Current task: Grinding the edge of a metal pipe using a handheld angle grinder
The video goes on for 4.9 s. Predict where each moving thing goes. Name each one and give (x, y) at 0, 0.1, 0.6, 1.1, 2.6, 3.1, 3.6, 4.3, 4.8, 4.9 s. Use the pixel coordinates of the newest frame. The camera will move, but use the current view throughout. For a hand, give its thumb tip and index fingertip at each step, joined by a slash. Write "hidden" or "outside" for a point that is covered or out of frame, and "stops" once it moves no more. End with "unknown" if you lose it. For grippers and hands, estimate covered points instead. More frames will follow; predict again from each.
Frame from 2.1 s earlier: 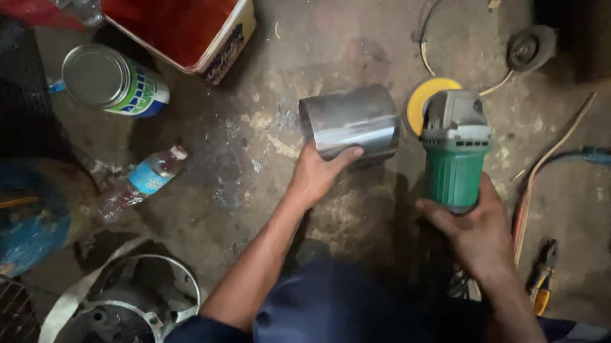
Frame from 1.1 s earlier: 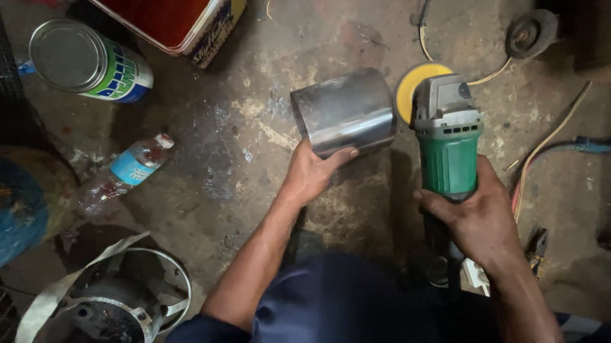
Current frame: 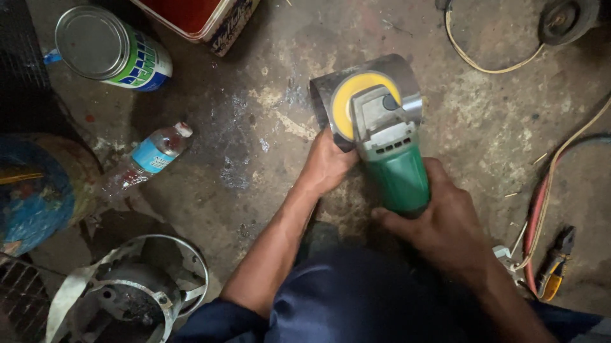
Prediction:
green angle grinder with yellow disc: (390, 152) (388, 153) (505, 126) (506, 129) (432, 136) (382, 135) (484, 137) (443, 134) (381, 137) (379, 138)
left hand: (361, 147)/(366, 122) (362, 146)/(363, 124) (371, 148)/(345, 128) (343, 152)/(339, 141) (368, 140)/(359, 111) (364, 141)/(362, 119) (368, 141)/(359, 113) (367, 141)/(359, 110) (356, 141)/(359, 120) (355, 141)/(358, 121)
right hand: (376, 214)/(405, 173) (374, 214)/(406, 171) (465, 184)/(497, 171) (459, 189)/(496, 175) (398, 195)/(431, 170) (363, 199)/(394, 170) (441, 195)/(473, 179) (407, 192)/(437, 171) (363, 201)/(394, 170) (362, 201)/(393, 171)

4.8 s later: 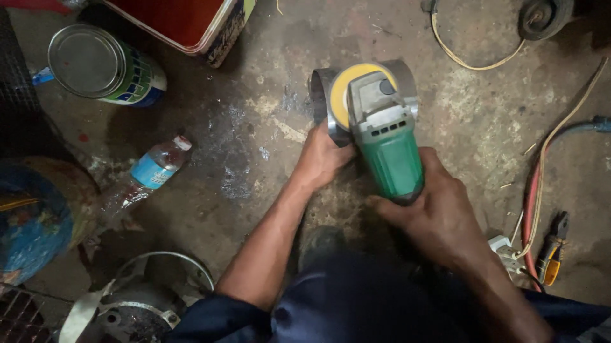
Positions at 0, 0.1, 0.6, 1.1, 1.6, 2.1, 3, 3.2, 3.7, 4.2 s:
green angle grinder with yellow disc: (386, 138) (383, 139) (472, 127) (469, 125) (429, 130) (389, 135) (474, 125) (463, 124) (396, 131) (452, 125)
left hand: (358, 143)/(359, 123) (357, 144)/(358, 124) (372, 142)/(359, 115) (373, 142)/(360, 114) (371, 143)/(360, 114) (358, 143)/(358, 127) (375, 139)/(362, 109) (374, 140)/(363, 111) (364, 142)/(363, 116) (375, 139)/(369, 114)
right hand: (372, 201)/(400, 169) (372, 202)/(399, 170) (439, 186)/(469, 168) (434, 185)/(466, 168) (401, 189)/(429, 162) (375, 200)/(403, 168) (437, 185)/(468, 167) (430, 183)/(459, 165) (380, 196)/(407, 169) (423, 187)/(451, 164)

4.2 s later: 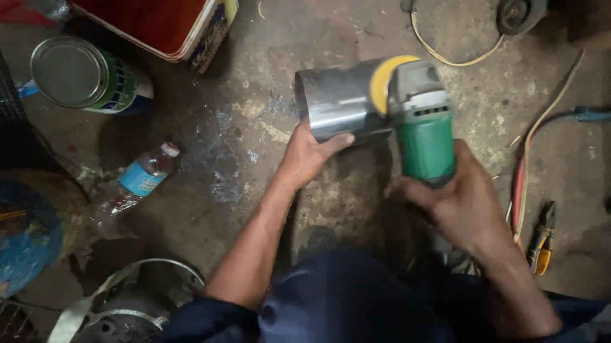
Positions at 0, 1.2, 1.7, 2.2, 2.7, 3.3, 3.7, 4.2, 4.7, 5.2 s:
green angle grinder with yellow disc: (423, 120) (431, 128) (370, 138) (435, 126) (451, 125) (408, 131) (451, 121) (447, 121) (418, 125) (462, 120)
right hand: (399, 182)/(425, 158) (402, 182)/(431, 163) (355, 199)/(386, 170) (408, 185)/(434, 159) (419, 182)/(450, 168) (383, 190)/(411, 164) (419, 178)/(449, 163) (414, 179)/(446, 162) (392, 184)/(421, 162) (427, 173)/(459, 158)

